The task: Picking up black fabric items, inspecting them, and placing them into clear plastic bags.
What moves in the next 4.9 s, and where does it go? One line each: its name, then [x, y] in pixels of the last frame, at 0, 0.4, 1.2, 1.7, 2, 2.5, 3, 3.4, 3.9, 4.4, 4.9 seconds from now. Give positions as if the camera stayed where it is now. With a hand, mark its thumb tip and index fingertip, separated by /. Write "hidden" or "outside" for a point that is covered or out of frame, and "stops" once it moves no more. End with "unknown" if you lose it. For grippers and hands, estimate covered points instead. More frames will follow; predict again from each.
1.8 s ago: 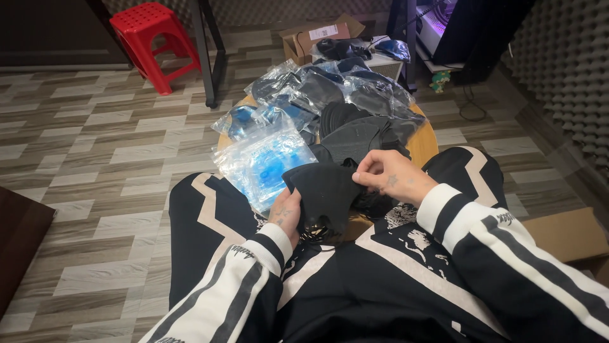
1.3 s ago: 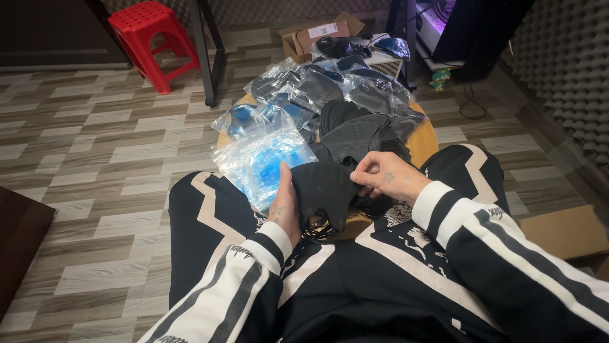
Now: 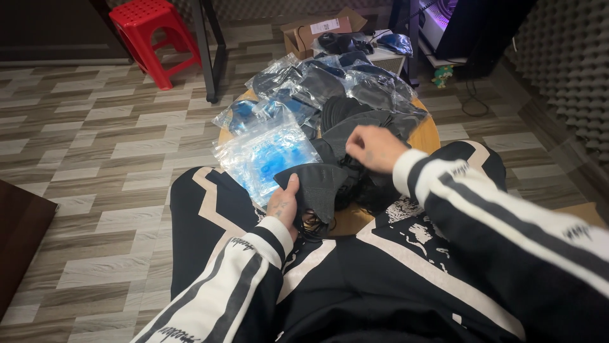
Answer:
black fabric mask: [350, 129] [348, 134] [366, 139] [316, 187] [318, 183] [321, 184] [321, 184] [319, 184] hidden hidden hidden
black fabric mask: hidden hidden hidden [364, 126] [364, 126] [364, 126] [364, 126] [364, 126] [364, 126] [356, 125] [355, 137]
left hand: [296, 171]/[296, 185] [296, 172]/[295, 184] [289, 171]/[290, 181] [293, 165]/[291, 178] [300, 164]/[298, 176] [290, 143]/[298, 170] [278, 155]/[303, 147] [282, 154]/[305, 159] [297, 170]/[298, 183] stops
right hand: [349, 146]/[351, 145] [359, 144]/[360, 142] [391, 120]/[386, 113] [346, 168]/[340, 163] [346, 168]/[347, 163] [348, 168]/[352, 163] [344, 167]/[341, 182] [341, 165]/[341, 176] [360, 125]/[362, 123] [360, 123]/[371, 104] [367, 146]/[374, 115]

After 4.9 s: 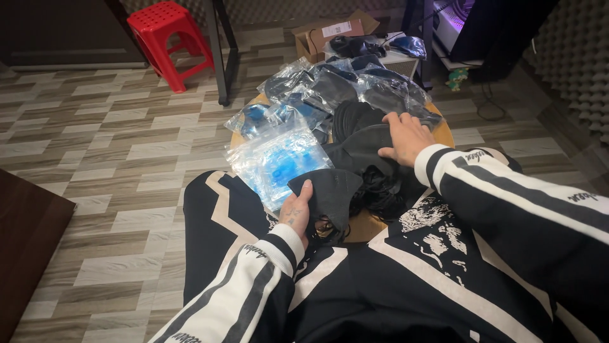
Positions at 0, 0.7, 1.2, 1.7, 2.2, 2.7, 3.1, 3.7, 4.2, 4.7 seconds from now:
black fabric mask: [371, 145] [379, 143] [383, 164] [334, 192] [340, 197] [338, 192] [337, 191] hidden hidden hidden
left hand: [309, 179]/[306, 190] [309, 177]/[310, 188] [306, 171]/[305, 181] [316, 170]/[314, 180] [308, 150]/[312, 178] [287, 158]/[317, 152] [295, 154]/[321, 159] [310, 174]/[307, 184] stops
right hand: [381, 152]/[388, 121] [399, 127]/[398, 127] [392, 139]/[387, 145] [355, 170]/[358, 166] [358, 175]/[361, 171] [355, 170]/[353, 182] [354, 169]/[354, 180] [373, 157]/[372, 155] [382, 166]/[381, 156] [391, 143]/[390, 136]

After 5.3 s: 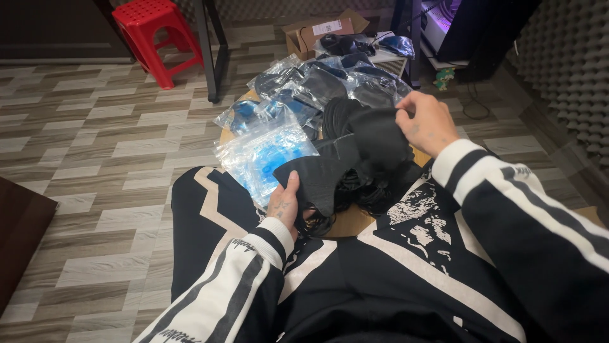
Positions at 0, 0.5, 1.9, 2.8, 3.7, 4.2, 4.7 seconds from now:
black fabric mask: [380, 139] [327, 199] [326, 179] hidden hidden hidden hidden
black fabric mask: hidden [362, 141] [362, 141] [362, 141] [357, 155] [370, 139] [345, 189]
left hand: [296, 169]/[296, 178] [301, 168]/[295, 176] [281, 152]/[307, 147] [297, 169]/[296, 178] [303, 172]/[297, 179] [304, 171]/[298, 179] [301, 166]/[295, 174]
right hand: [400, 117]/[397, 112] [341, 174]/[335, 173] [340, 158]/[338, 174] [355, 157]/[357, 157] [378, 148]/[379, 137] [389, 125]/[387, 119] [350, 165]/[346, 165]

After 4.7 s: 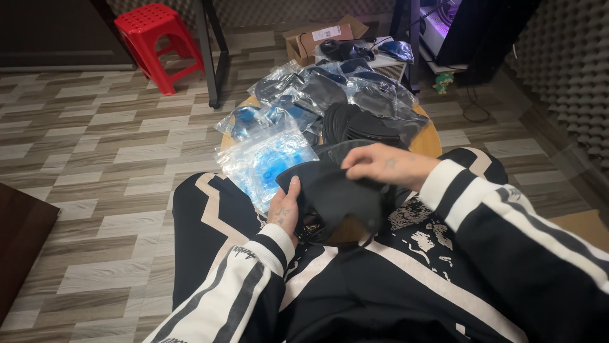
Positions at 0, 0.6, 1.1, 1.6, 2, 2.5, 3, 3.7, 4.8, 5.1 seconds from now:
stack of black fabric masks: [308, 183] [321, 190] [326, 189] [328, 190] [336, 175] [352, 166] [352, 166] [360, 162] [344, 155] [358, 114]
black fabric mask: [343, 195] [324, 187] [326, 187] [327, 188] hidden hidden hidden hidden hidden hidden
clear plastic bag: [266, 162] [266, 162] [266, 162] [266, 162] [266, 162] [271, 164] [274, 165] [271, 158] [276, 133] [291, 163]
left hand: [300, 173]/[294, 181] [307, 169]/[308, 179] [300, 162]/[306, 169] [294, 162]/[308, 159] [313, 173]/[303, 171] [265, 168]/[248, 171] [274, 172]/[254, 182] [251, 171]/[248, 169] [275, 127]/[275, 125] [298, 141]/[293, 140]
right hand: [348, 171]/[344, 171] [338, 168]/[341, 165] [338, 165]/[339, 178] [338, 166]/[341, 180] [331, 168]/[353, 164] [355, 165]/[360, 163] [359, 166]/[361, 166] [366, 162]/[368, 164] [354, 159]/[355, 152] [365, 121]/[366, 117]

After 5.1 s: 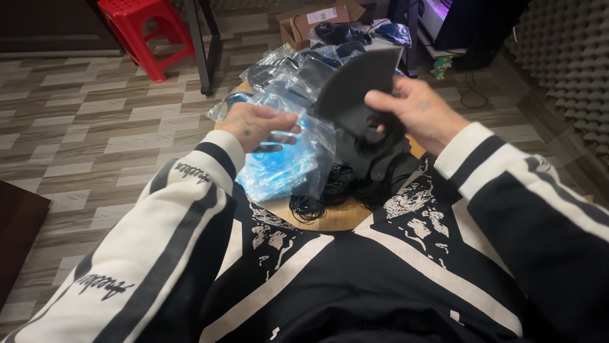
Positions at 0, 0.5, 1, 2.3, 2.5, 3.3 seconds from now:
stack of black fabric masks: [357, 92] [357, 90] [355, 94] [330, 142] [331, 128] [292, 113]
clear plastic bag: [287, 143] [304, 157] [308, 163] [325, 137] [319, 126] [295, 108]
left hand: [295, 120]/[290, 120] [316, 134]/[307, 134] [320, 139]/[309, 137] [322, 117]/[296, 58] [312, 114]/[292, 104] [286, 103]/[275, 104]
right hand: [364, 99]/[365, 95] [366, 95]/[363, 84] [364, 100]/[359, 86] [351, 142]/[351, 142] [354, 132]/[354, 129] [377, 112]/[370, 118]

